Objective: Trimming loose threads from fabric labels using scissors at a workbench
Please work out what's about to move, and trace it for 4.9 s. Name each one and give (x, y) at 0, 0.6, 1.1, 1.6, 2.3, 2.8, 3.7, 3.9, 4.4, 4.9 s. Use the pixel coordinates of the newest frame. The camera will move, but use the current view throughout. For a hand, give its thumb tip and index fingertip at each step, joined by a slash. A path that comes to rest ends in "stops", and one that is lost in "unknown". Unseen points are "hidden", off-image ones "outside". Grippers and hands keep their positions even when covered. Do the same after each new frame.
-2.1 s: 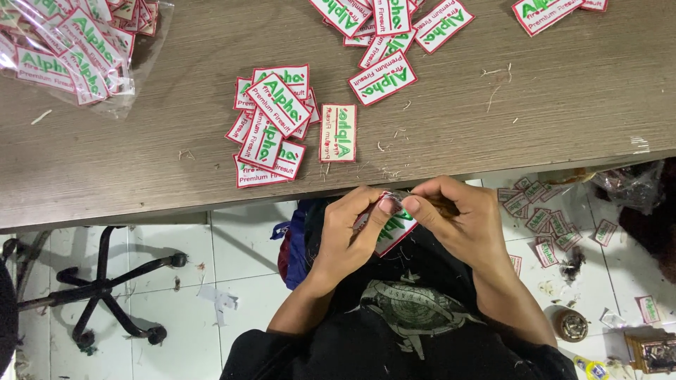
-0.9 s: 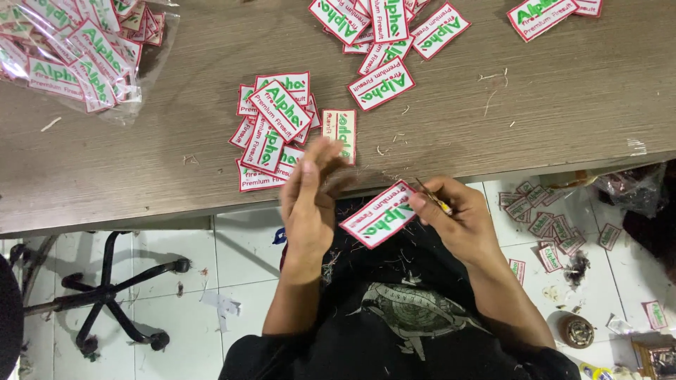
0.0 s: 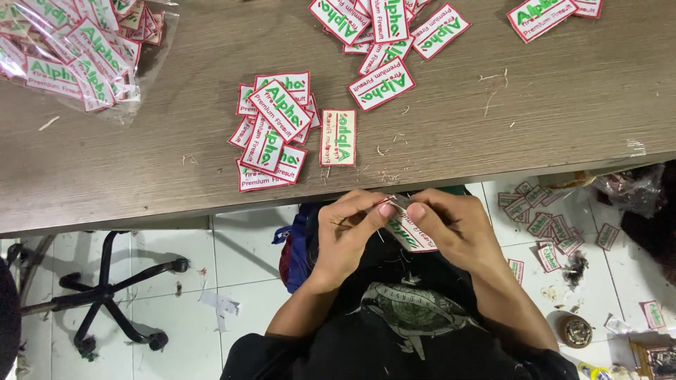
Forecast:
red-bordered Alpha fabric label: (407, 226) (405, 225) (399, 218) (389, 203) (370, 183) (380, 203) (383, 217) (383, 217) (385, 219) (387, 222)
yellow-handled thread snips: (410, 203) (409, 202) (415, 200) (452, 203) (447, 180) (448, 199) (415, 200) (416, 199) (413, 196) (410, 194)
left hand: (393, 207)/(392, 202) (393, 207)/(392, 200) (383, 199)/(381, 191) (370, 187)/(365, 179) (390, 204)/(373, 185) (354, 202)/(360, 170) (403, 203)/(401, 194) stops
right hand: (415, 203)/(402, 219) (414, 204)/(405, 219) (423, 202)/(414, 218) (424, 213)/(429, 201) (465, 174)/(435, 192) (417, 197)/(420, 204) (425, 201)/(414, 218) (423, 201)/(416, 218) stops

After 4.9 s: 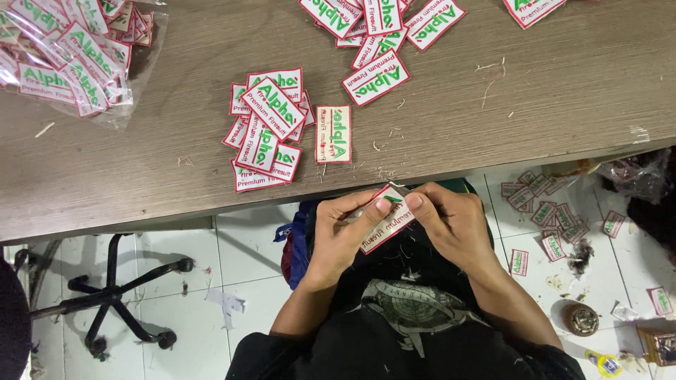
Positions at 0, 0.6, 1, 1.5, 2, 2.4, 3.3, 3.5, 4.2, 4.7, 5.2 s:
red-bordered Alpha fabric label: (381, 218) (377, 213) (379, 213) (383, 216) (367, 187) (364, 191) (372, 182) (350, 188) (354, 200) stops
yellow-handled thread snips: (406, 189) (413, 196) (415, 193) (455, 195) (438, 187) (435, 190) (431, 188) (412, 186) (418, 198) stops
left hand: (399, 202)/(396, 194) (387, 194)/(383, 185) (386, 195)/(383, 188) (399, 202)/(395, 192) (369, 192)/(382, 192) (367, 194)/(376, 201) (401, 214)/(393, 187) (375, 193)/(366, 175) (378, 206)/(369, 197) stops
right hand: (415, 193)/(409, 213) (423, 197)/(416, 217) (423, 191)/(417, 215) (423, 195)/(428, 204) (431, 194)/(434, 179) (419, 192)/(434, 188) (404, 185)/(402, 194) (427, 189)/(407, 193) (424, 197)/(421, 221) stops

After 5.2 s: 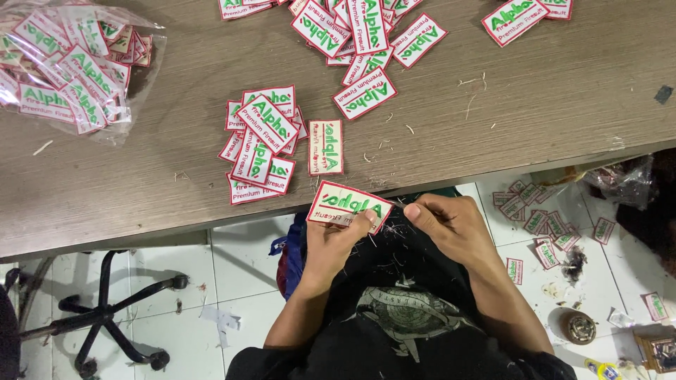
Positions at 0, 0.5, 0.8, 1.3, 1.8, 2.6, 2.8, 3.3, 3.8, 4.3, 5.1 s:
red-bordered Alpha fabric label: (349, 208) (352, 207) (366, 203) (380, 194) (386, 196) (391, 202) (385, 210) (372, 225) (371, 224) (371, 201) (374, 206)
yellow-handled thread snips: (406, 205) (414, 197) (432, 206) (423, 205) (397, 200) (429, 197) (430, 203) (416, 212) (414, 212) (424, 202) (417, 199)
left hand: (372, 213)/(364, 203) (374, 215)/(368, 210) (354, 192)/(357, 190) (355, 191)/(354, 181) (362, 200)/(358, 187) (370, 199)/(353, 172) (373, 198)/(365, 188) (372, 202)/(374, 194) (386, 216)/(379, 197) (365, 199)/(367, 177) (369, 202)/(369, 176)
right hand: (411, 203)/(414, 228) (414, 206)/(413, 217) (408, 205)/(408, 215) (402, 212)/(420, 197) (382, 206)/(398, 192) (402, 190)/(409, 203) (411, 205)/(427, 195) (390, 209)/(411, 203) (398, 216)/(402, 211) (406, 204)/(429, 193) (399, 201)/(421, 191)

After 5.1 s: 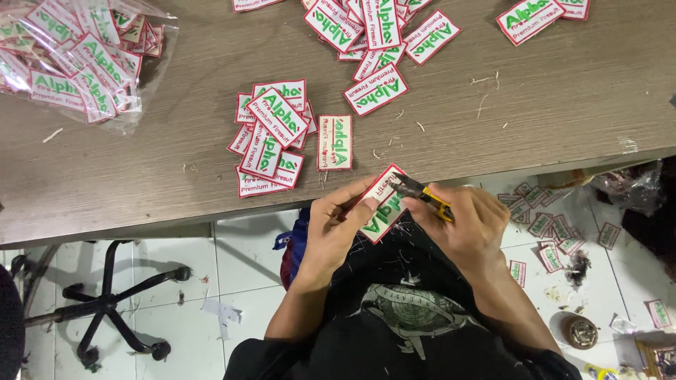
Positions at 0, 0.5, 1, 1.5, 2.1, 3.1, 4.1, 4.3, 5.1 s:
red-bordered Alpha fabric label: (384, 204) (384, 207) (385, 203) (380, 196) (380, 203) (400, 187) (403, 173) (397, 200) (378, 225)
yellow-handled thread snips: (428, 197) (421, 191) (426, 191) (412, 207) (406, 206) (450, 186) (468, 189) (438, 194) (420, 195)
left hand: (379, 199)/(380, 174) (385, 201)/(380, 178) (389, 202)/(379, 182) (359, 180)/(373, 168) (375, 192)/(376, 167) (379, 205)/(371, 173) (361, 181)/(363, 174) (362, 197)/(366, 203) (368, 201)/(375, 201)
right hand: (409, 200)/(433, 190) (417, 199)/(434, 195) (420, 198)/(435, 189) (398, 213)/(418, 200) (398, 211)/(414, 201) (426, 179)/(431, 195) (443, 172)/(456, 165) (402, 191)/(423, 170) (399, 194)/(422, 194)

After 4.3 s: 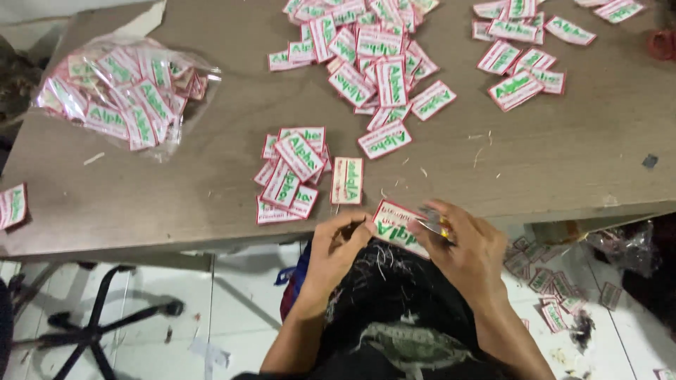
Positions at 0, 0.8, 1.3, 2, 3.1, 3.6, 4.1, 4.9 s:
red-bordered Alpha fabric label: (406, 229) (388, 249) (386, 237) (383, 232) (373, 218) (390, 217) (420, 217) (396, 209)
yellow-handled thread snips: (441, 226) (426, 224) (435, 224) (432, 219) (421, 221) (407, 274) (474, 224) (480, 217)
left hand: (374, 224)/(378, 229) (380, 227)/(386, 228) (377, 219)/(385, 209) (372, 215)/(373, 193) (376, 195)/(372, 182) (365, 235)/(368, 212) (349, 205)/(352, 199) (379, 219)/(383, 226)
right hand: (409, 221)/(429, 204) (408, 222)/(428, 224) (415, 227)/(438, 218) (414, 218)/(431, 217) (391, 235)/(402, 229) (416, 237)/(405, 233) (447, 210)/(446, 235) (465, 202)/(447, 189)

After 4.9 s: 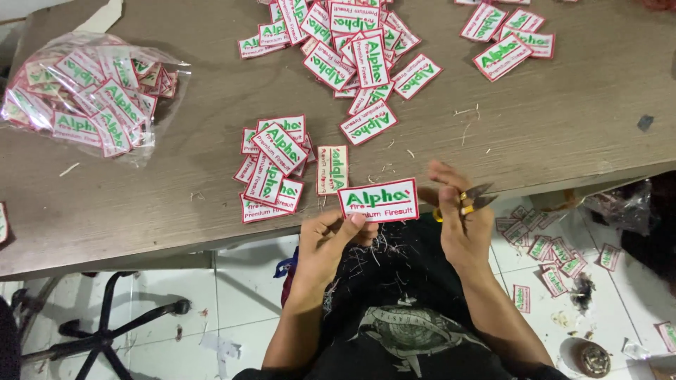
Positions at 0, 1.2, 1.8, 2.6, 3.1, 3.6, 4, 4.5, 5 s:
red-bordered Alpha fabric label: (379, 202) (369, 102) (373, 94) stops
yellow-handled thread snips: (465, 203) (452, 140) (419, 202) (411, 215) (409, 216) (403, 213) (397, 216) (420, 209) (420, 213)
red-bordered Alpha fabric label: (333, 170) (333, 170) (369, 213) (376, 230) (375, 229) (373, 230) (373, 230) (375, 238) (383, 223)
left hand: (362, 214)/(368, 220) (340, 205)/(320, 184) (366, 235)/(370, 235) (359, 218)/(361, 207) (369, 220)/(357, 197) (370, 223)/(359, 194) (368, 227)/(361, 199) (370, 227)/(367, 204) (366, 215)/(355, 189)
right hand: (448, 188)/(430, 177) (421, 144)/(423, 126) (396, 207)/(401, 202) (399, 219)/(412, 203) (394, 222)/(409, 201) (396, 216)/(406, 203) (391, 222)/(395, 208) (411, 211)/(414, 200) (394, 211)/(397, 217)

